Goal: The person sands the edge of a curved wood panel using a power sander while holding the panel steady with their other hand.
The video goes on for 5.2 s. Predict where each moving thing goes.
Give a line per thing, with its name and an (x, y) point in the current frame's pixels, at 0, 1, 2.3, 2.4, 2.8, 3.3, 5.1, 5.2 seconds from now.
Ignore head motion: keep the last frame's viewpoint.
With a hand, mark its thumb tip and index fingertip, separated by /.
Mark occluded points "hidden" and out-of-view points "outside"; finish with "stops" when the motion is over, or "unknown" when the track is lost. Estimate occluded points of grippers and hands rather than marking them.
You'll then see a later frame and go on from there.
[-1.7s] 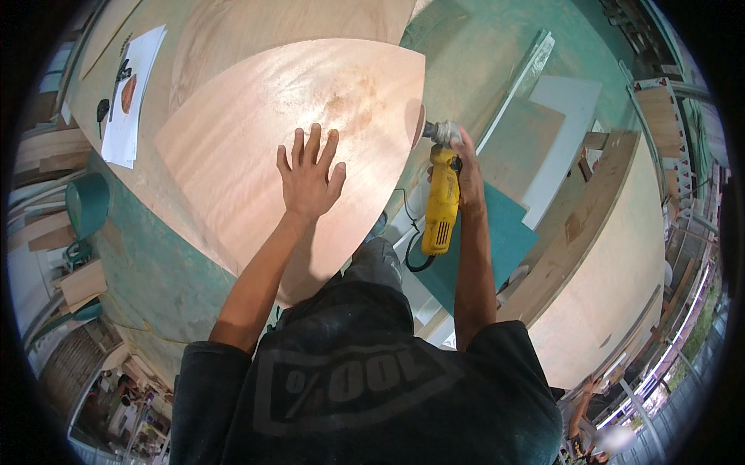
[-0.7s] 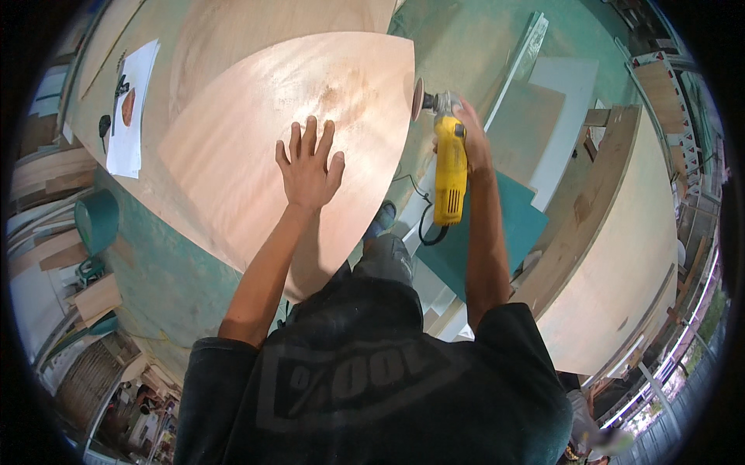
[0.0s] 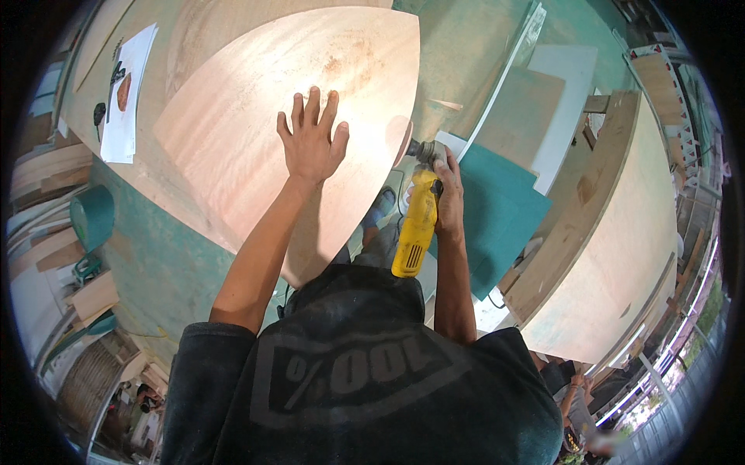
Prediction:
yellow power sander: (421, 207) (432, 187) (443, 160) (443, 159) (449, 146) (452, 194) (406, 233) (406, 232)
right hand: (439, 165)/(440, 150) (446, 144)/(449, 129) (453, 115)/(450, 102) (454, 114)/(450, 101) (456, 99)/(453, 88) (470, 153)/(464, 141) (427, 194)/(428, 175) (427, 193)/(428, 174)

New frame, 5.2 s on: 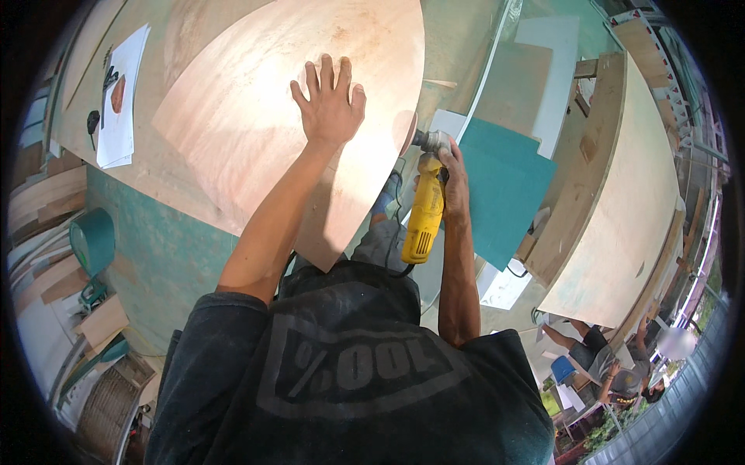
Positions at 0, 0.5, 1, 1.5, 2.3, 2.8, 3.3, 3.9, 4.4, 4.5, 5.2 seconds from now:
yellow power sander: (427, 196) (436, 177) (444, 158) (451, 132) (459, 79) (459, 51) (483, 140) (460, 286) (440, 320) (438, 320) (435, 314)
curved triangular plywood panel: (298, 109) (299, 107) (300, 104) (303, 103) (305, 97) (301, 98) (297, 97) (300, 105) (280, 107) (284, 106) (296, 116)
left hand: (359, 87)/(344, 59) (356, 89)/(341, 61) (355, 92)/(341, 63) (351, 95)/(338, 66) (351, 100)/(337, 72) (351, 101)/(338, 73) (349, 96)/(336, 68) (395, 136)/(391, 90) outside outside (356, 218)/(365, 179)
right hand: (444, 153)/(440, 137) (452, 133)/(445, 118) (456, 112)/(448, 101) (458, 85)/(452, 75) (458, 33)/(451, 32) (453, 8)/(444, 7) (484, 110)/(479, 98) (475, 268)/(474, 255) (458, 302)/(449, 296) (457, 304)/(448, 299) (454, 299)/(449, 290)

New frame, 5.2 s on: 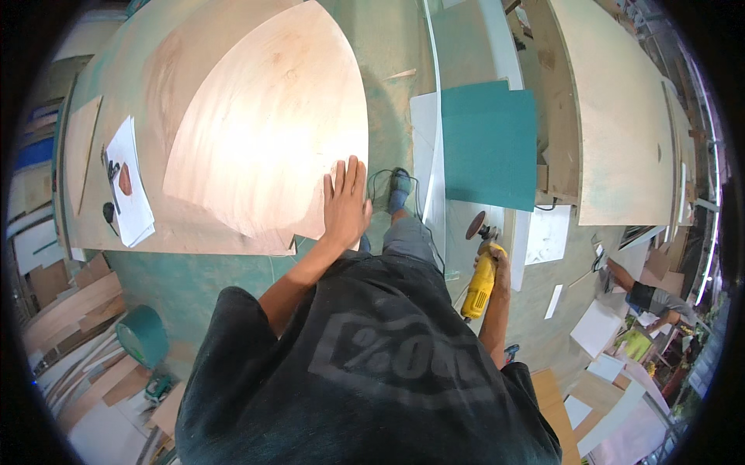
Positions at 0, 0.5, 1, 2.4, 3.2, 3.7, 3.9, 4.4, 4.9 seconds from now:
yellow power sander: (483, 272) (476, 283) (465, 272) (418, 246) (415, 255) (414, 260) (413, 262) (414, 260) (416, 254)
left hand: (366, 202)/(358, 162) (344, 241)/(343, 201) (356, 224)/(355, 184) (322, 154)/(302, 133) (324, 152)/(303, 132) unknown
right hand: (494, 248)/(487, 244) (492, 256)/(482, 256) (475, 247)/(466, 241) (423, 207)/(417, 213) (420, 218)/(416, 222) (418, 225)/(415, 222) (421, 224)/(414, 230) (421, 223)/(414, 226) (420, 217)/(417, 215)

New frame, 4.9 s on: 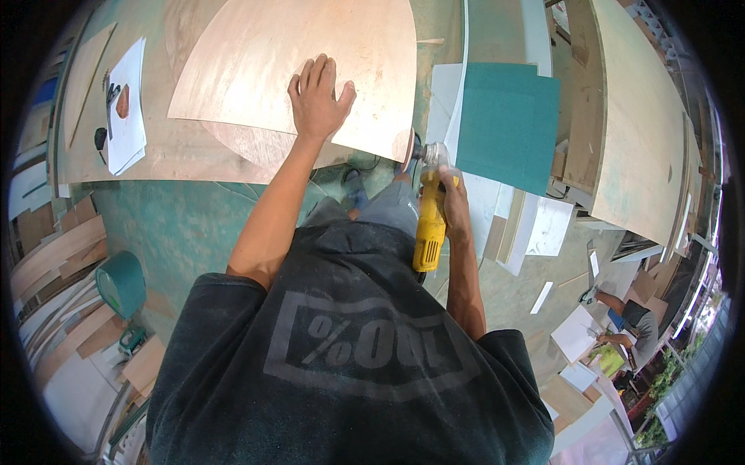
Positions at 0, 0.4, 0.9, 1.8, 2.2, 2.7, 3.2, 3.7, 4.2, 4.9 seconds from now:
yellow power sander: (431, 207) (434, 201) (436, 196) (446, 164) (449, 145) (449, 140) (450, 134) (451, 118) (454, 95) (453, 69)
left hand: (350, 85)/(330, 59) (350, 85)/(330, 60) (350, 86)/(330, 61) (346, 90)/(327, 64) (347, 91)/(326, 66) (348, 93)/(328, 67) (347, 95)/(326, 68) (346, 100)/(326, 72) (345, 104)/(326, 75) (344, 108)/(324, 79)
right hand: (442, 166)/(436, 167) (445, 158)/(437, 163) (446, 153)/(437, 160) (457, 121)/(442, 133) (455, 101)/(442, 115) (455, 96)/(441, 111) (453, 91)/(441, 106) (453, 75)/(443, 90) (451, 53)/(442, 69) (446, 29)/(440, 44)

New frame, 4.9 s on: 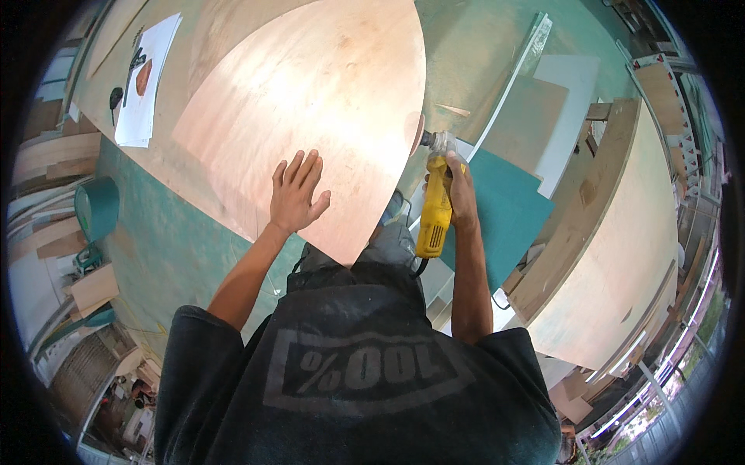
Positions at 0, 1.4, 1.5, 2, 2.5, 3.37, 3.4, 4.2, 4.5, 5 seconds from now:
yellow power sander: (436, 194) (435, 195) (436, 198) (463, 261) (447, 301) (447, 297) (446, 299) (428, 317) stops
curved triangular plywood panel: (314, 121) (314, 118) (312, 120) (313, 112) (284, 117) (313, 107) (313, 107) (311, 118) (309, 115) (280, 135)
left hand: (325, 192)/(318, 157) (324, 190)/(317, 156) (324, 189)/(315, 155) (382, 192)/(376, 150) (396, 8)/outside (391, 145)/(392, 106) (389, 154)/(391, 115) (321, 246)/(316, 236) (318, 193)/(332, 190) (263, 195)/(272, 204)
right hand: (450, 153)/(440, 160) (450, 155)/(437, 164) (450, 165)/(439, 171) (470, 243)/(477, 239) (457, 283)/(460, 281) (457, 280)/(462, 279) (456, 280)/(461, 279) (441, 304)/(442, 303) (438, 307)/(437, 303) (437, 310)/(434, 307)

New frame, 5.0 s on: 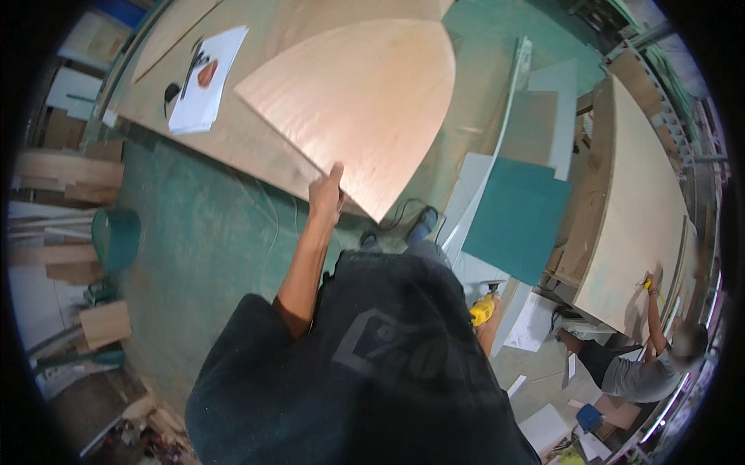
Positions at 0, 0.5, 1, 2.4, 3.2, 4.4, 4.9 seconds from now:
yellow power sander: (483, 308) (488, 306) (489, 310) (491, 283) (504, 264) (508, 251) (497, 268)
curved triangular plywood panel: (361, 107) (350, 115) (333, 141) (364, 131) (336, 142) (322, 150) (327, 155)
left hand: (338, 164)/(345, 175) (327, 176)/(331, 191) (274, 213)/(272, 223) (445, 146)/(441, 144) (452, 175)/(445, 160) (327, 220)/(326, 218) (327, 229)/(330, 235)
right hand: (496, 295)/(491, 295) (501, 290)/(494, 291) (501, 294)/(494, 295) (506, 270)/(499, 271) (515, 250)/(513, 249) (512, 234)/(514, 231) (504, 251)/(504, 252)

